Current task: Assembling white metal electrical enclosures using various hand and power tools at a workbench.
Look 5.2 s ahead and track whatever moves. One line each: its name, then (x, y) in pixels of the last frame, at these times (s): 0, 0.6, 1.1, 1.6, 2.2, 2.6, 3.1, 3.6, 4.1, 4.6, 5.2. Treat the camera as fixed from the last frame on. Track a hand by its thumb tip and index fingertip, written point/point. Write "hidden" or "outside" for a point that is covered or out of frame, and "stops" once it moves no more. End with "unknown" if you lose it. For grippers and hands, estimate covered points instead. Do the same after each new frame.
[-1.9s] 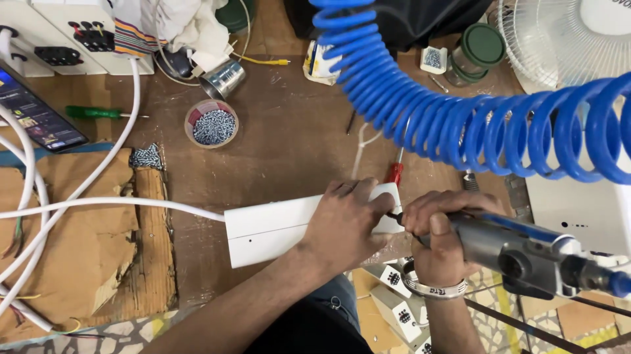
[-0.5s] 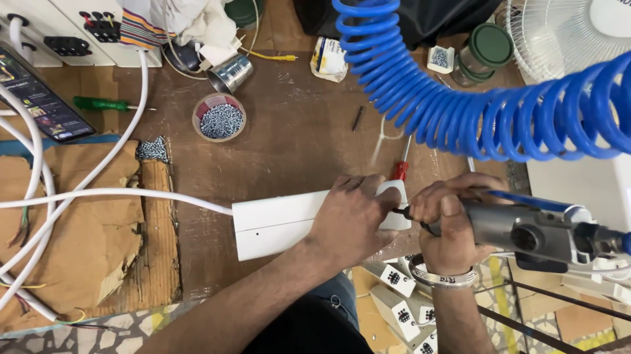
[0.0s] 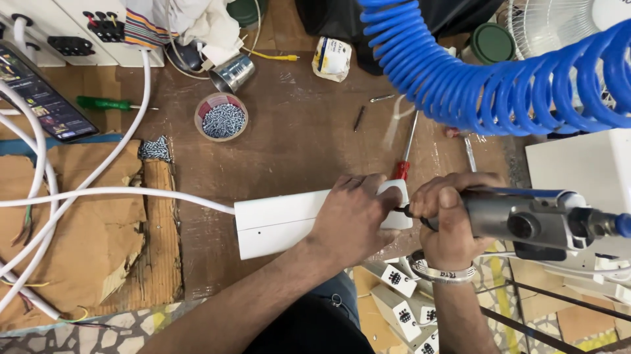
white metal enclosure with cable: (312, 220) (313, 220) (319, 207) (319, 207) (319, 207) (319, 207) (319, 207) (319, 207) (307, 212) (303, 212) (300, 211)
silver pneumatic screwdriver: (513, 218) (502, 218) (490, 195) (497, 231) (418, 223) (393, 227) (377, 221) (375, 205) (316, 204) (308, 223) (298, 234)
blue coiled air hose: (473, 96) (462, 114) (419, 72) (472, 111) (341, 79) (384, 55) (343, 75) (344, 67) (351, 68) (281, 80) (325, 81)
small screw: hidden hidden hidden hidden hidden hidden (265, 262) (259, 260) (231, 236) hidden hidden
left hand: (395, 238)/(392, 203) (393, 238)/(391, 196) (266, 130)/(268, 125) (218, 119)/(226, 115) (223, 213)/(237, 216) (254, 268)/(262, 252) (259, 277)/(265, 260) (257, 272)/(254, 244) (242, 241)/(208, 208) (256, 241)/(227, 221) (252, 232)/(231, 236)
right hand: (442, 195)/(454, 185) (437, 194)/(456, 178) (517, 166)/(499, 170) (527, 203)/(500, 200) (430, 197)/(397, 178) (398, 196)/(364, 177) (372, 194)/(346, 183) (364, 187)/(342, 179) (267, 202)/(273, 174) (244, 228)/(253, 191) (232, 231)/(245, 191)

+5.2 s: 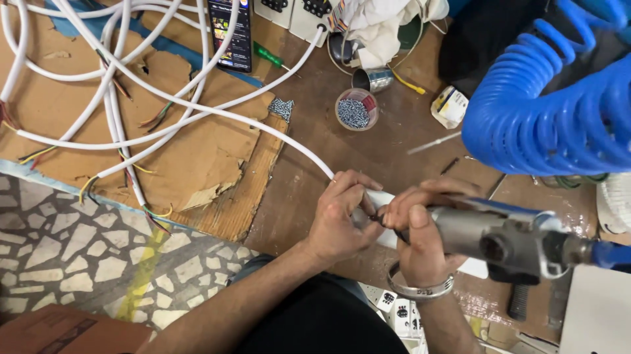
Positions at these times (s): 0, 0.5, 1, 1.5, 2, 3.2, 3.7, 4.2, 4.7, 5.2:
white metal enclosure with cable: (386, 221) (389, 208) (395, 217) (394, 224) (400, 223) (362, 262) (382, 222) (381, 220) (374, 232) (385, 251)
silver pneumatic screwdriver: (483, 238) (472, 273) (489, 253) (479, 239) (431, 218) (494, 276) stops
blue coiled air hose: (518, 133) (469, 156) (502, 142) (503, 140) (493, 98) (557, 148) stops
left hand: (379, 218)/(366, 212) (384, 211)/(366, 212) (381, 215)/(369, 207) (382, 215)/(370, 202) (383, 215)/(378, 194) (341, 230)/(327, 217) (370, 232)/(373, 171) (369, 178)/(373, 174) (385, 246)/(373, 204) (362, 280)/(391, 222)
right hand: (416, 209)/(438, 184) (399, 236)/(402, 227) (417, 219)/(423, 210) (411, 212)/(419, 202) (383, 204)/(395, 193) (473, 257)/(457, 251) (447, 273)/(470, 223) (516, 255)/(482, 232) (499, 288)/(479, 272) (446, 299)/(450, 280)

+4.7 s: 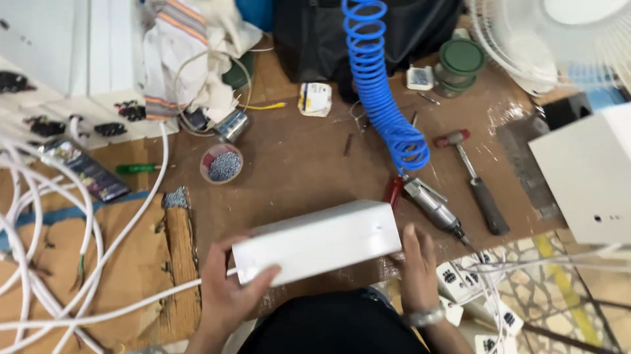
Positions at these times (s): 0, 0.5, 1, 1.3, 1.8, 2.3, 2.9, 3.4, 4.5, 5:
white metal enclosure with cable: (315, 243) (329, 257) (309, 220) (329, 242) outside (593, 202) (588, 195) (565, 192) stops
silver pneumatic screwdriver: (434, 208) (434, 208) (434, 208) (434, 208) (434, 208) (434, 208) (434, 208) (434, 208) (400, 190) (405, 191)
left hand: (276, 269)/(249, 241) (278, 311)/(262, 248) (272, 259)/(242, 222) (282, 264)/(261, 238) (344, 342)/(352, 331) (397, 298)/(399, 290) (386, 278)/(389, 268) (441, 270)/(440, 260) (338, 279)/(332, 266) (250, 297)/(244, 288)
right hand: (410, 229)/(397, 223) (349, 280)/(364, 253) (317, 276)/(304, 267) (339, 276)/(325, 254) outside (597, 235)/outside (607, 205)/outside (463, 277)/(452, 259) (393, 202)/(415, 175) (395, 215)/(425, 193)

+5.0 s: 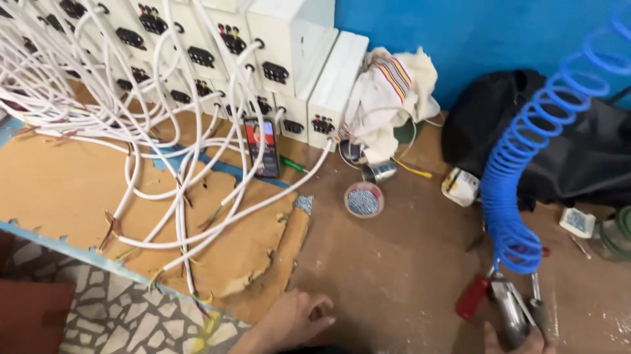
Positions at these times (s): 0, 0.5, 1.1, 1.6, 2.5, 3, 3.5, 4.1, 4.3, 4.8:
white metal enclosure with cable: (296, 74) (267, 46) (317, 39) (361, 77) (402, 293) (387, 284) (398, 307) (417, 327) (427, 331) (409, 326)
left hand: (333, 322)/(328, 310) (271, 86)/(250, 53) (320, 67)/outside (305, 113)/(287, 84) (224, 321)/(228, 305) (141, 337)/(136, 315) (208, 227)/(200, 214) (321, 248)/(315, 218) outside/(352, 292) (352, 349)/(350, 288)

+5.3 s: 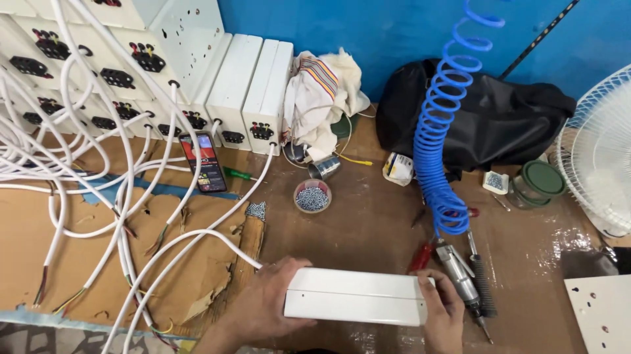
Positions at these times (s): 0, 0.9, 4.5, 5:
white metal enclosure with cable: (355, 297) (381, 280) (310, 260) (310, 260)
black smartphone: (203, 162) (203, 162) (242, 11) (248, 18)
plastic tub of screws: (313, 197) (369, 161) hidden hidden
left hand: (312, 324)/(309, 268) (371, 184)/(371, 150) (267, 34)/(224, 12) (271, 43)/(228, 22)

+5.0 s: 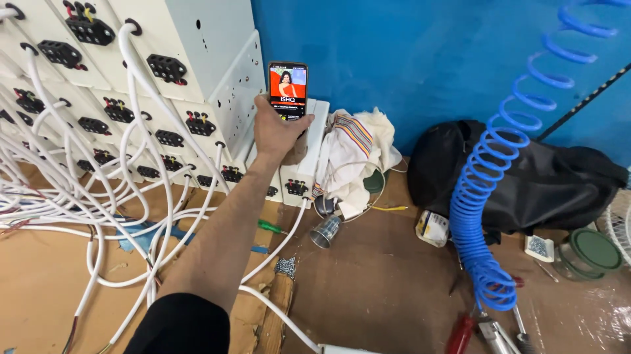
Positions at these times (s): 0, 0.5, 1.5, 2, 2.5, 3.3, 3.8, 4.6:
white metal enclosure with cable: (345, 350) outside outside outside outside outside (403, 346) outside
red-headed mallet: (521, 326) (521, 326) (521, 326) (521, 326) (525, 330) outside outside outside
black smartphone: (288, 91) (275, 120) (275, 120) (275, 120) (275, 120) (275, 120) hidden hidden
left hand: (310, 116)/(271, 99) (318, 247)/(297, 224) (326, 330)/(346, 318) (306, 326)/(336, 318) (318, 324)/(339, 316) outside outside outside

